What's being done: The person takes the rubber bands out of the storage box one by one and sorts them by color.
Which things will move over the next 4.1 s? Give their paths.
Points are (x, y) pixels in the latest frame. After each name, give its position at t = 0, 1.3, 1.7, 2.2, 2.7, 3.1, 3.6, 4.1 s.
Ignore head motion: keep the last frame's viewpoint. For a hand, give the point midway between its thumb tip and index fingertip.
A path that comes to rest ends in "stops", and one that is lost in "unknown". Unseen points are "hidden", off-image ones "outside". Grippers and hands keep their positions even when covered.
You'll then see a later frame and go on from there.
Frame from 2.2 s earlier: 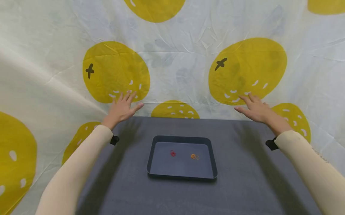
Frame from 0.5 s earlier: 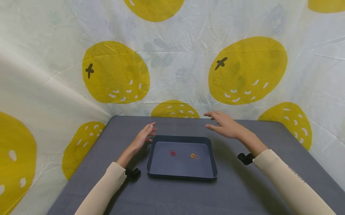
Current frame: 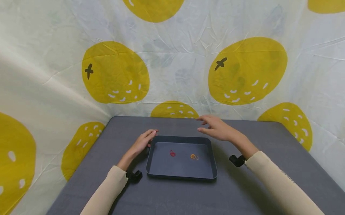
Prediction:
right hand: (200, 125) (186, 131) (182, 134) (179, 138) (175, 145) (174, 147) (173, 150) (174, 151)

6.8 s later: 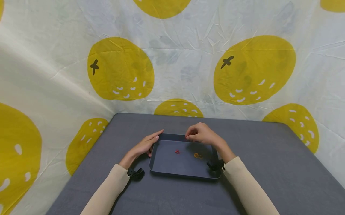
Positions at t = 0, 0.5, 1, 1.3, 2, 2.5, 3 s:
small red rubber band: (187, 139) (198, 137) (210, 137) (215, 137) (218, 138) (220, 138) (220, 140)
right hand: (189, 139) (202, 138) (214, 137) (219, 137) (222, 137) (224, 138) (225, 140)

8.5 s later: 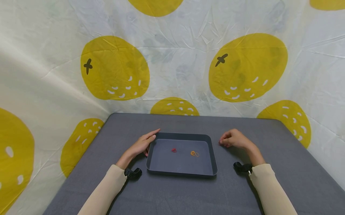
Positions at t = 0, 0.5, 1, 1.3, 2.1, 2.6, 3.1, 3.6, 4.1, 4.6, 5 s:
right hand: (224, 143) (224, 142) (221, 137) (218, 134) (194, 131) (181, 135) (177, 139) (176, 144) (176, 147) (176, 149) (177, 150)

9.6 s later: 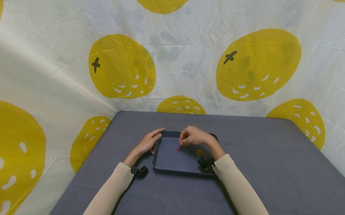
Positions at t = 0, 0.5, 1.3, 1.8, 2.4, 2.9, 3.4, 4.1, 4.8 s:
small red rubber band: (180, 145) (180, 146) (181, 145) (181, 144) (182, 143) (184, 140) (188, 136) (207, 132) (224, 134)
right hand: (184, 145) (184, 145) (184, 144) (184, 143) (185, 142) (188, 139) (191, 136) (211, 133) (229, 135)

